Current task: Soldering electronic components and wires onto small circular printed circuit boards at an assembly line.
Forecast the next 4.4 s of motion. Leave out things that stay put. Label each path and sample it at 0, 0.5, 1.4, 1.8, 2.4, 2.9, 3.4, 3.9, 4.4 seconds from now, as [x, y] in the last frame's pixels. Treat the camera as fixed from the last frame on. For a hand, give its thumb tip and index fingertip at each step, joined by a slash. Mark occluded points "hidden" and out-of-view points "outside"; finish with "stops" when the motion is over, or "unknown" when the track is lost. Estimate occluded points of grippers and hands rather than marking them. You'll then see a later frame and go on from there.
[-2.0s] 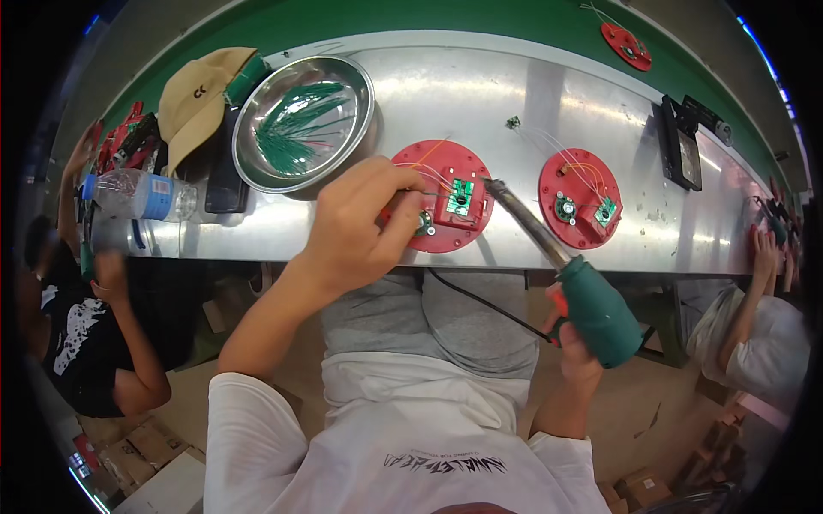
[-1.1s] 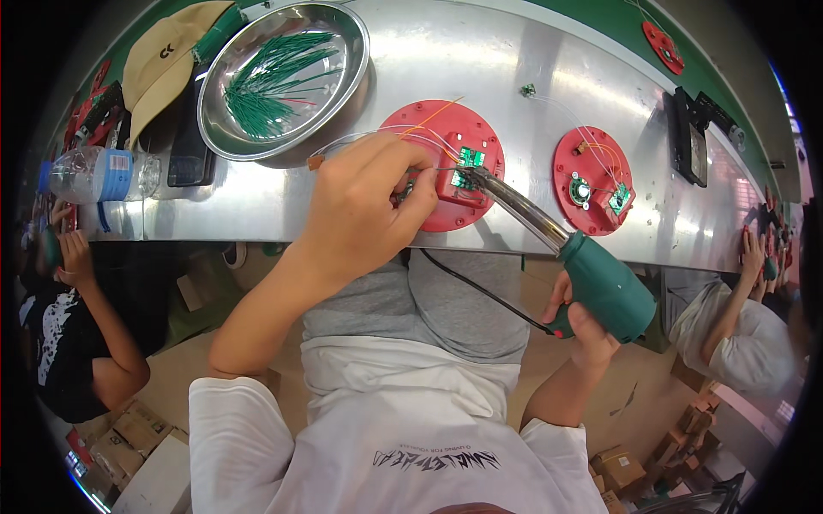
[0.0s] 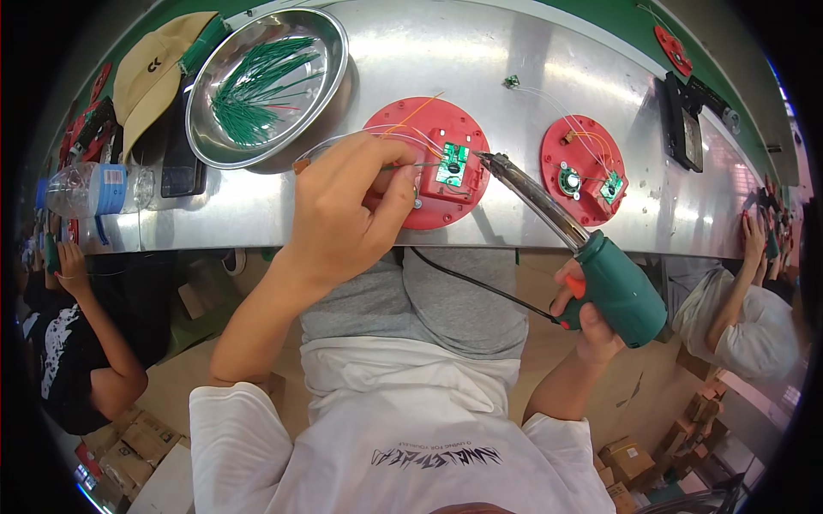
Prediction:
green soldering gun: [612, 281] [587, 289] [598, 279] [618, 273] [703, 330] [716, 262] [695, 222] [700, 230] [700, 229]
short green wire: [428, 164] [440, 168] [441, 166] [446, 166] hidden hidden [429, 172] stops
left hand: [403, 173]/[404, 161] [414, 179]/[418, 167] [415, 178]/[419, 169] [418, 177]/[422, 166] [401, 175]/[404, 167] [406, 171]/[410, 163] [358, 145]/[362, 132] [287, 169]/[292, 138] [348, 256]/[342, 250]
right hand: [578, 310]/[588, 253] [547, 319]/[555, 278] [554, 309]/[571, 260] [592, 298]/[586, 245] [702, 277]/[702, 275] [695, 247]/[700, 234] [678, 223]/[675, 206] stops

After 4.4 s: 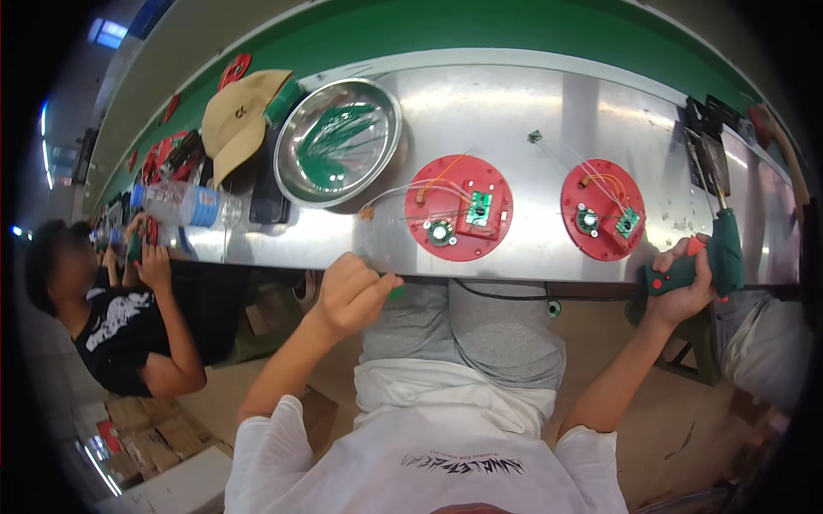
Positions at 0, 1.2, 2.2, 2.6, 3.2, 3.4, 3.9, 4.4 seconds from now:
green soldering gun: [721, 251] [721, 257] [587, 295] [600, 298] [605, 296] [600, 294] [606, 300] [609, 299]
red disc with circuit board: [603, 209] [594, 210] [442, 188] stops
left hand: [399, 283]/[393, 276] [581, 245]/[594, 189] [422, 199]/[422, 191] [430, 202]/[426, 195] [436, 194]/[432, 187] [436, 194]/[432, 187] stops
right hand: [703, 252]/[699, 233] [702, 254]/[701, 238] [551, 318]/[563, 273] [574, 321]/[574, 279] [590, 332]/[574, 288] [569, 329]/[572, 282] [575, 328]/[577, 281] [574, 332]/[583, 279]

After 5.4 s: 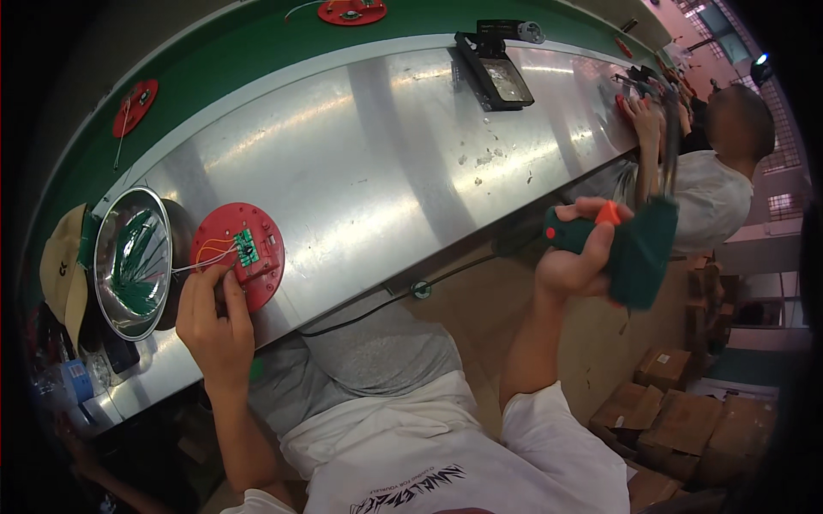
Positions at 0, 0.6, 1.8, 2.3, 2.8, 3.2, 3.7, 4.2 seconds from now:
green soldering gun: [639, 247] [552, 181] [515, 173] [514, 178] [523, 173] [523, 169] [522, 167] [510, 165]
red disc with circuit board: [135, 108] [135, 108] [186, 67] [213, 51] [236, 255] stops
left hand: [228, 275]/[224, 270] [230, 273]/[226, 269] [235, 42]/[208, 47] [209, 51]/[200, 59] [177, 251]/[168, 215] [119, 260]/[120, 251] [141, 254]/[139, 251] [134, 265]/[136, 253]
right hand: [605, 209]/[600, 200] [515, 185]/[515, 174] [484, 181]/[475, 169] [483, 184]/[475, 171] [498, 181]/[484, 165] [498, 178]/[485, 164] [498, 175]/[483, 162] [486, 181]/[471, 164]

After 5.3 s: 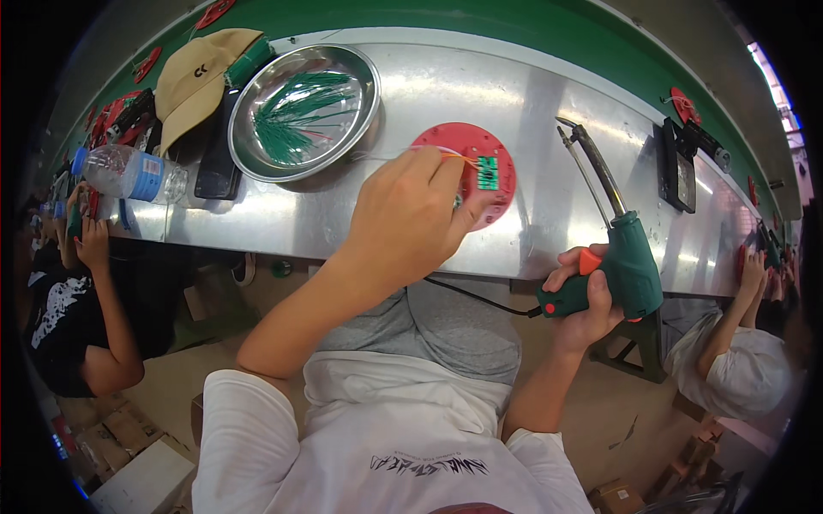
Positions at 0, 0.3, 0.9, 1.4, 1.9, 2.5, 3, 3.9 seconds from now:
green soldering gun: [630, 262] [612, 284] [600, 299] [605, 291] [628, 294] [607, 291] [633, 290] [620, 297]
right hand: [594, 273]/[595, 240] [575, 298]/[580, 264] [560, 315]/[572, 282] [567, 311]/[576, 281] [591, 312]/[593, 276] [570, 312]/[578, 277] [602, 307]/[600, 271] [586, 311]/[590, 273]

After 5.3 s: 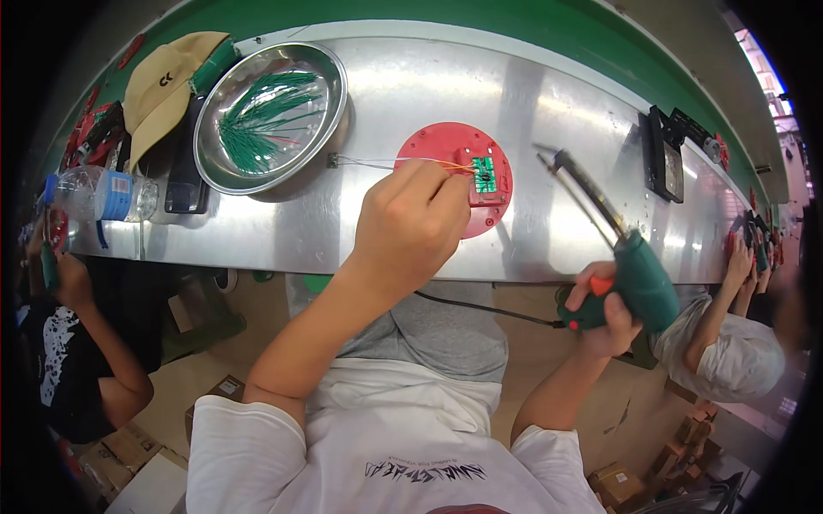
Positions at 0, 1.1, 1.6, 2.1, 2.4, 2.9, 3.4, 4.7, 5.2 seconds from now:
green soldering gun: [639, 279] [654, 215] [655, 222] [648, 221] [649, 217] [649, 228] [641, 239] [654, 232] [656, 231]
red disc with circuit board: [454, 180] [454, 180] [454, 180] [456, 186] [458, 182] [476, 162] [620, 26] stops
red disc with circuit board: hidden outside outside outside outside outside outside [437, 143] [437, 143]
left hand: [457, 195]/[459, 189] [485, 198]/[479, 182] [486, 193]/[482, 155] [488, 203]/[490, 153] [487, 207]/[485, 157] [476, 175]/[493, 141] outside [285, 92]/[295, 76] [280, 100]/[279, 93]
right hand: [611, 294]/[603, 253] [644, 217]/[628, 205] [642, 221]/[629, 207] [634, 221]/[620, 209] [634, 219]/[619, 208] [631, 227]/[622, 214] [619, 239]/[617, 222] [631, 230]/[626, 217] [637, 232]/[625, 216]

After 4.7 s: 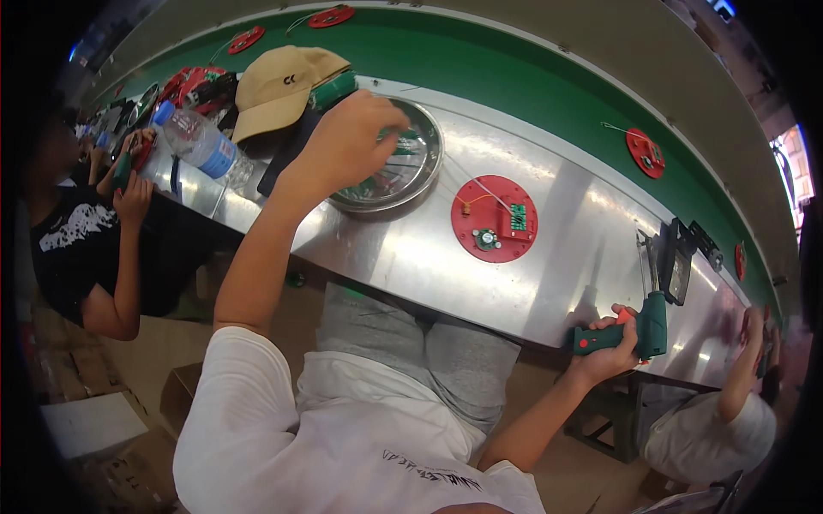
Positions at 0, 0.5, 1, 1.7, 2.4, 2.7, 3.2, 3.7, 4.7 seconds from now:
green soldering gun: [649, 324] [651, 323] [652, 322] [651, 323] [646, 320] [651, 312] [644, 322] [604, 316] [601, 307]
left hand: [393, 140]/[404, 130] [384, 143]/[385, 137] [381, 133]/[390, 129] [393, 142]/[394, 138] [390, 161]/[387, 158] [402, 157]/[400, 146] [475, 228]/[477, 218] [495, 229]/[494, 224] [501, 226]/[499, 220]
right hand: [631, 320]/[628, 309] [635, 322]/[628, 308] [635, 320]/[628, 307] [636, 321]/[628, 306] [637, 320]/[627, 305] [640, 313]/[632, 300] [629, 329]/[619, 305] [577, 334]/[585, 301] [577, 327]/[582, 298]

